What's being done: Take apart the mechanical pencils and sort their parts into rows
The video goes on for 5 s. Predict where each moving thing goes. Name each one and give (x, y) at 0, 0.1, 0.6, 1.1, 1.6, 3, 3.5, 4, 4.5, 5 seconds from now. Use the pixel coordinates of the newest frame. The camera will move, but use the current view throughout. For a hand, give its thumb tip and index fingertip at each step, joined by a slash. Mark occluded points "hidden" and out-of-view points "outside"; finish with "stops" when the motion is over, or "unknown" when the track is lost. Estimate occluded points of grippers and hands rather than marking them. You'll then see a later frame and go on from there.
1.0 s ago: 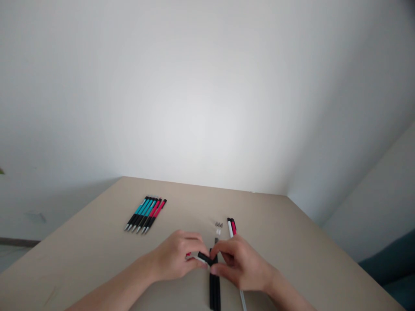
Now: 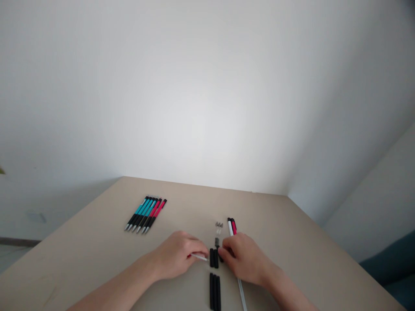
thin white inner tube: (198, 257) (199, 257) (198, 257) (198, 257) (198, 257) (201, 255) (213, 231) (224, 262) (242, 257) (249, 276)
pink pencil barrel: (189, 256) (190, 256) (189, 256) (189, 256) (190, 256) (190, 252) (189, 248) (188, 243) (187, 238) (187, 238)
left hand: (202, 254)/(210, 261) (202, 255)/(210, 261) (202, 256)/(211, 262) (204, 255)/(211, 263) (202, 256)/(211, 262) (208, 262)/(208, 257) (204, 236)/(199, 252) (203, 243)/(204, 257) (202, 236)/(206, 232) (201, 235)/(205, 240)
right hand: (222, 249)/(230, 263) (224, 251)/(230, 263) (227, 254)/(233, 267) (226, 256)/(229, 269) (226, 255)/(228, 268) (210, 254)/(210, 269) (226, 224)/(228, 237) (219, 249)/(218, 264) (232, 243)/(238, 247) (250, 265)/(256, 274)

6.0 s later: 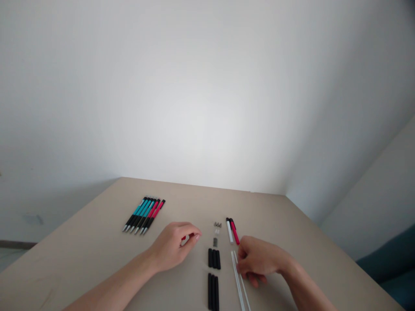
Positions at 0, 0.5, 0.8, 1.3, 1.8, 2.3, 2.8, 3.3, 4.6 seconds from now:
pink pencil barrel: (184, 238) (184, 238) (184, 238) (185, 238) (189, 243) (197, 238) (201, 229) (197, 224) (194, 223)
small white plastic insert: hidden hidden hidden hidden hidden hidden hidden (215, 228) (225, 224)
left hand: (198, 236)/(202, 241) (198, 235)/(203, 241) (198, 236)/(202, 241) (198, 235)/(203, 241) (197, 245)/(207, 232) (198, 242)/(206, 233) (198, 229)/(199, 228) (195, 223)/(196, 224) (193, 221)/(194, 223)
right hand: (246, 271)/(248, 279) (244, 272)/(247, 281) (238, 244)/(241, 254) (232, 228)/(233, 219) (222, 224)/(222, 224) (211, 237)/(210, 241) (210, 238)/(209, 243) (218, 226)/(212, 228) (230, 219)/(224, 218)

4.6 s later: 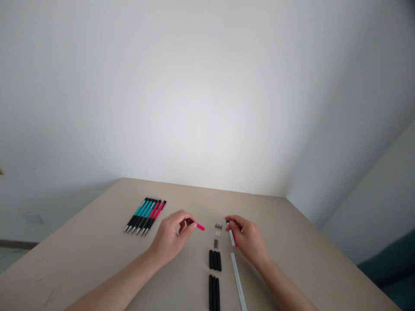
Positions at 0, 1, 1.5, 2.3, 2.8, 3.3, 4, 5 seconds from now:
pink pencil barrel: (195, 225) (194, 229) (194, 229) (194, 230) (194, 230) (194, 230) (194, 231) (207, 232)
small white plastic insert: (226, 225) (222, 231) hidden hidden hidden (221, 233) (220, 234) hidden
left hand: (194, 223)/(195, 224) (194, 220)/(192, 229) (195, 221)/(192, 228) (195, 221)/(192, 229) (195, 221)/(192, 229) (195, 222)/(193, 229) (195, 223)/(192, 230) (201, 230)/(202, 232)
right hand: (231, 221)/(225, 220) (224, 231)/(222, 235) (227, 235)/(219, 225) (227, 236)/(218, 227) (228, 237)/(219, 227) (226, 235)/(219, 233) (226, 235)/(218, 232) (213, 241)/(213, 245)

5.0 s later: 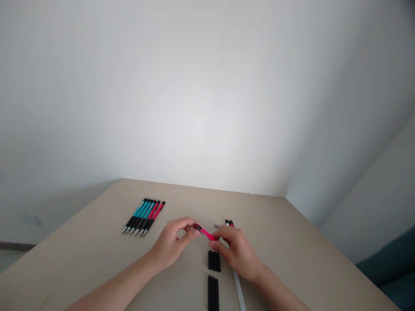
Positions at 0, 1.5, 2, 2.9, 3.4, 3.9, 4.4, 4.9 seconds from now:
pink pencil barrel: (206, 232) (239, 234) stops
pink mechanical pencil: (154, 219) (154, 219) (154, 219) (160, 206) (163, 208) (163, 211) (188, 220) (214, 226)
pink mechanical pencil: (149, 219) (149, 219) (149, 219) (149, 219) (156, 214) (161, 210) (153, 218) (153, 218)
silver cone tip: (143, 235) (143, 235) (143, 235) hidden hidden hidden hidden (194, 225)
black rubber grip: (148, 227) (148, 227) (148, 227) hidden hidden hidden hidden (203, 226)
left hand: (200, 230)/(201, 233) (194, 227)/(197, 225) (194, 230)/(197, 232) (172, 218)/(174, 215) (155, 219)/(162, 209) (154, 215)/(158, 211) (190, 220)/(189, 222) (196, 226)/(196, 228)
right hand: (211, 241)/(212, 246) (242, 233)/(244, 240) (241, 233)/(242, 240) (241, 231)/(241, 237) (242, 221)/(241, 228) (241, 221)/(240, 227) (227, 223)/(224, 217) (227, 221)/(228, 236)

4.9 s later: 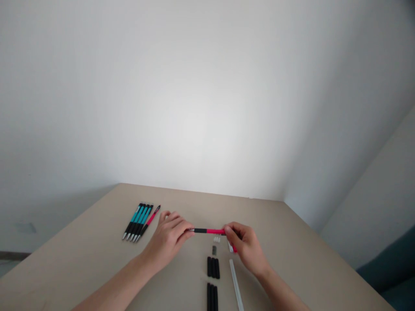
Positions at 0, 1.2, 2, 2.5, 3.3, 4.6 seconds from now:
pink mechanical pencil: (209, 231) (205, 235) (206, 231) (196, 231) (194, 246) (195, 246)
silver cone tip: (191, 230) hidden hidden (179, 221) (209, 246) (212, 247)
black rubber grip: (200, 231) (196, 235) (197, 231) (188, 226) (201, 246) (202, 246)
left hand: (193, 232)/(193, 233) (191, 228)/(181, 246) (192, 230)/(184, 247) (191, 225)/(196, 227) (197, 246)/(201, 251) (198, 248)/(204, 251)
right hand: (224, 226)/(226, 241) (219, 229)/(219, 247) (221, 227)/(217, 235) (211, 239)/(208, 239) (211, 245)/(210, 252) (211, 249)/(211, 251)

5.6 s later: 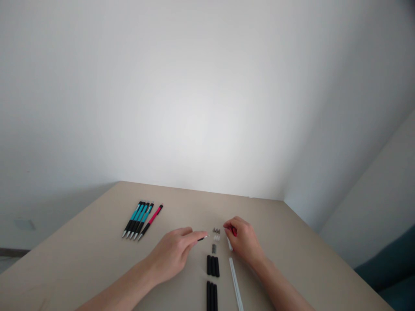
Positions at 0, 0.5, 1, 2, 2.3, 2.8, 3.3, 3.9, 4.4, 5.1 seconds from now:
pink mechanical pencil: (195, 242) (194, 242) (194, 242) (194, 240) (195, 245) (197, 241) (196, 245) (196, 244) (195, 242) (188, 235)
black rubber grip: (200, 239) (200, 239) (201, 239) (200, 238) (200, 245) (206, 240) (204, 245) (205, 245) (218, 242) (227, 263)
left hand: (193, 241)/(208, 235) (193, 240)/(208, 234) (193, 240)/(208, 234) (195, 239)/(206, 235) (199, 246)/(205, 248) (197, 241)/(200, 248) (196, 244)/(198, 252) (194, 244)/(192, 256) (191, 239)/(189, 251) (190, 234)/(185, 246)
right hand: (229, 229)/(224, 230) (228, 233)/(219, 226) (227, 233)/(218, 224) (226, 231)/(216, 224) (206, 244)/(207, 252) (211, 235)/(213, 246) (208, 240)/(211, 257) (210, 242)/(213, 261) (217, 240)/(214, 245) (239, 261)/(227, 267)

